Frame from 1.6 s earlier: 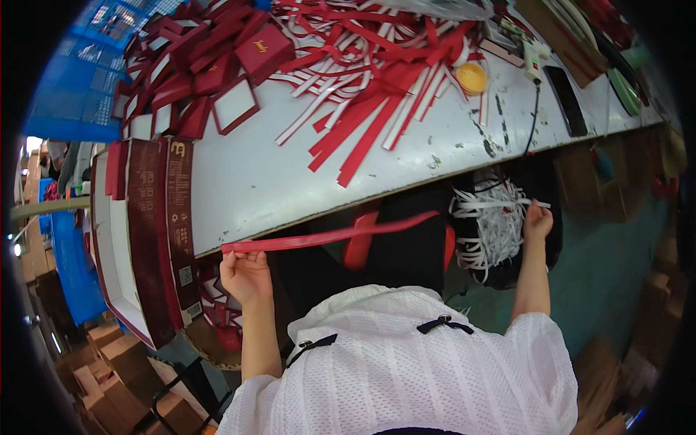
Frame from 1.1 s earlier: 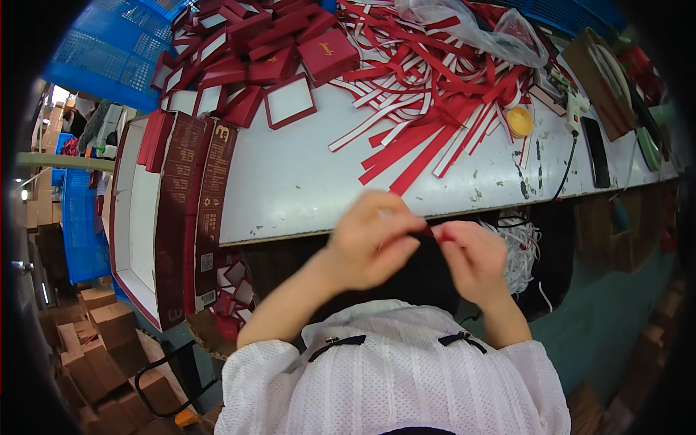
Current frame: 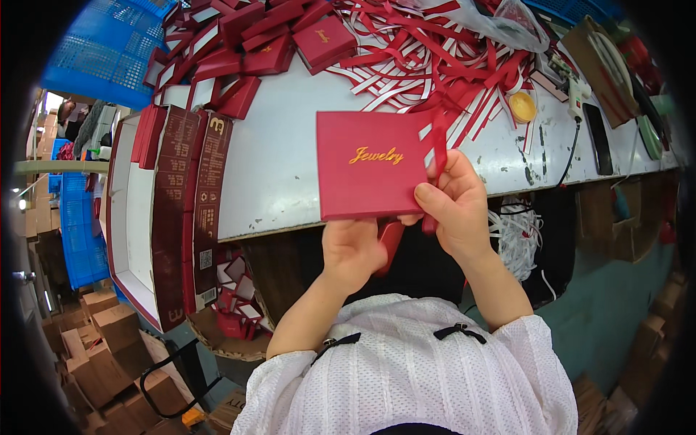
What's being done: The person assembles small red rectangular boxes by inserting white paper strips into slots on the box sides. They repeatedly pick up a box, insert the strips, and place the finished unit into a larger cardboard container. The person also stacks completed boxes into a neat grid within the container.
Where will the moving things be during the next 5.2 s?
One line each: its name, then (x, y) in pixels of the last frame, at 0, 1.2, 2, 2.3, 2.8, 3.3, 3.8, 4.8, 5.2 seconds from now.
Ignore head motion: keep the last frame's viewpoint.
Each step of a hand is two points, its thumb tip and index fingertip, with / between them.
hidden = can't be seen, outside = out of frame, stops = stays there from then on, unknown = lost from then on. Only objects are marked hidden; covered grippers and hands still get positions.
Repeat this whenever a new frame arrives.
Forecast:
red jewelry box lid: (372, 163) (359, 182) (373, 195) (348, 177) (360, 193) (364, 158) (353, 161) (377, 193) (379, 210)
red ribbon strip: (437, 147) (403, 213) (391, 209) (391, 199) (376, 207) (397, 189) (402, 192) (428, 217) (421, 211)
left hand: (368, 239)/(373, 181) (370, 198)/(365, 167) (304, 198)/(325, 175) (300, 179)/(331, 161) (293, 187)/(317, 177) (351, 157)/(369, 147) (300, 165)/(332, 147) (345, 173)/(382, 162) (349, 183)/(388, 170)
right hand: (420, 183)/(428, 167) (425, 223)/(434, 227) (446, 196)/(439, 178) (448, 199)/(443, 184) (430, 190)/(420, 176) (421, 202)/(431, 184) (454, 185)/(451, 168) (448, 195)/(456, 174) (431, 214)/(447, 174)

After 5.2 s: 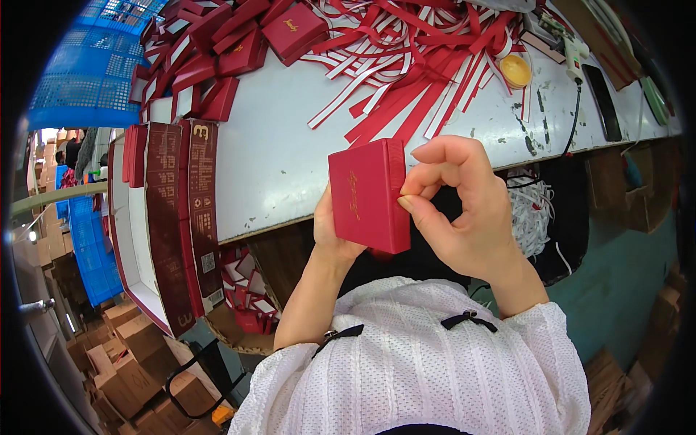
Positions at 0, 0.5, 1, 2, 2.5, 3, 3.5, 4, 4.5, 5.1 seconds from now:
red jewelry box lid: (369, 196) (369, 197) (154, 190) (138, 157) stops
red ribbon strip: (399, 198) (382, 192) hidden hidden hidden hidden hidden hidden hidden hidden
red ribbon strip: hidden hidden (336, 93) (330, 109) (391, 112) (362, 201) (414, 194) (325, 225) (392, 187) (434, 213)
white backing paper strip: hidden hidden (336, 93) (325, 113) (392, 112) (361, 196) (458, 186) hidden hidden hidden
left hand: (330, 173)/(369, 154) (298, 182)/(341, 155) (119, 230)/(131, 213) (281, 177)/(282, 169) (301, 171)/(308, 179) (369, 204)/(386, 204) (393, 201)/(403, 201) (245, 237)/(251, 237) (377, 194)/(386, 177) (248, 103)/(239, 108)
right hand: (413, 199)/(423, 153) (386, 196)/(389, 215) (377, 194)/(368, 191) (337, 105)/(333, 97) (328, 180)/(340, 179) (388, 208)/(393, 194) (484, 175)/(481, 173) (560, 195)/(568, 188) (444, 210)/(439, 200) (448, 207)/(431, 221)

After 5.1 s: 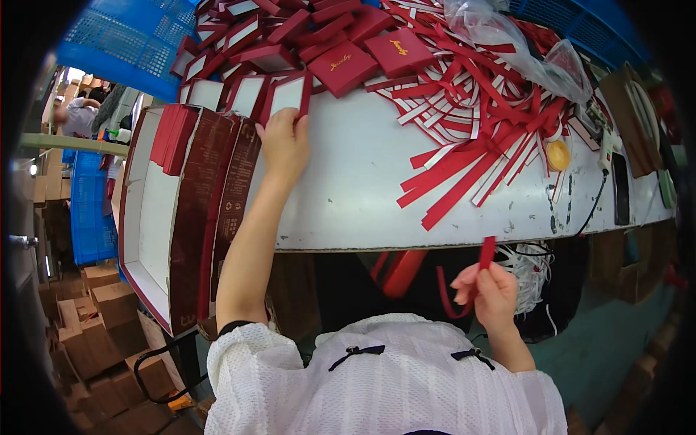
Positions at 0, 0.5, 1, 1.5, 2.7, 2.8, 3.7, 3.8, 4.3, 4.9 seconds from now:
red jewelry box lid: (287, 97) (413, 217) (403, 263) (405, 245) (413, 252) (412, 251) (397, 227) (397, 227) (380, 227) (399, 240)
red ribbon strip: (478, 277) (501, 197) (478, 231) (429, 277) (435, 281) (436, 281) (429, 264) (430, 263) (425, 253) (414, 255)
left hand: (307, 117)/(296, 118) (339, 203)/(381, 194) (345, 225)/(398, 220) (376, 245)/(402, 228) (394, 265)/(413, 241) (412, 272)/(414, 244) (395, 247)/(396, 224) (395, 247)/(396, 223) (322, 235)/(339, 215) (336, 239)/(361, 221)
right hand: (481, 269)/(464, 278) (472, 219)/(477, 209) (451, 256)/(460, 238) (440, 289)/(449, 295) (448, 293)/(455, 299) (446, 294)/(454, 299) (450, 277)/(456, 288) (451, 276)/(455, 286) (474, 247)/(468, 225) (458, 239)/(448, 224)

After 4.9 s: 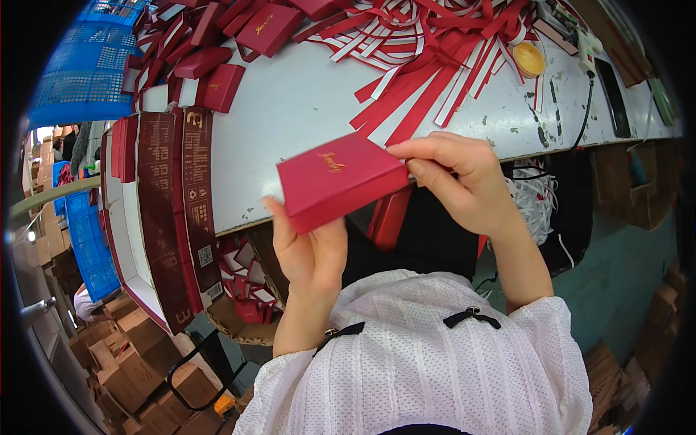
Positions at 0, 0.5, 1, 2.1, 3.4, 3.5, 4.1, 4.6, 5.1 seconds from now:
red jewelry box lid: (341, 181) (333, 171) (359, 164) (360, 178) (365, 177) (365, 177) (372, 195) (364, 185) (375, 176)
red ribbon strip: (364, 195) (368, 183) (373, 162) (370, 176) (370, 177) (371, 177) (389, 197) (381, 183) (385, 194)
left hand: (275, 197)/(294, 170) (272, 182)/(297, 164) (310, 212)/(330, 200) (346, 172)/(341, 173) (380, 189)/(346, 174) (377, 189)/(346, 174) (391, 210)/(346, 187) (369, 204)/(329, 159) (360, 178)/(361, 164)
right hand: (415, 165)/(396, 149) (426, 163)/(416, 142) (421, 156)/(409, 143) (390, 172)/(387, 161) (388, 172)/(390, 170) (387, 172)/(389, 170) (432, 169)/(426, 157) (421, 171)/(413, 162) (405, 192)/(403, 175)

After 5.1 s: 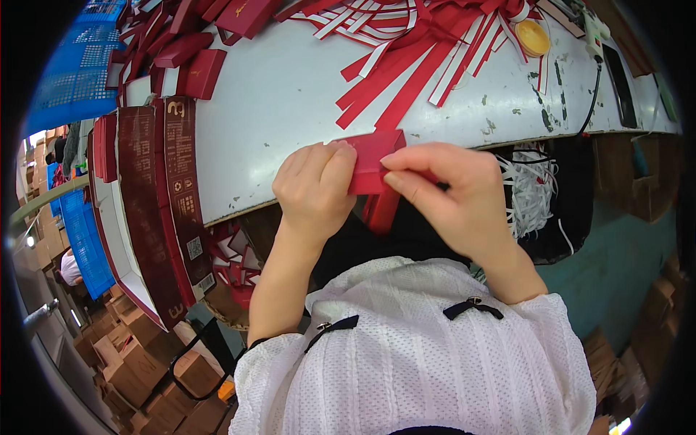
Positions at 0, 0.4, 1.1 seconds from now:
red ribbon strip: (375, 182) (385, 193) (385, 160)
left hand: (349, 164)/(348, 149) (369, 156)/(344, 146) (361, 158)/(345, 149)
right hand: (396, 180)/(394, 161) (408, 214)/(418, 155) (393, 157)/(417, 138)

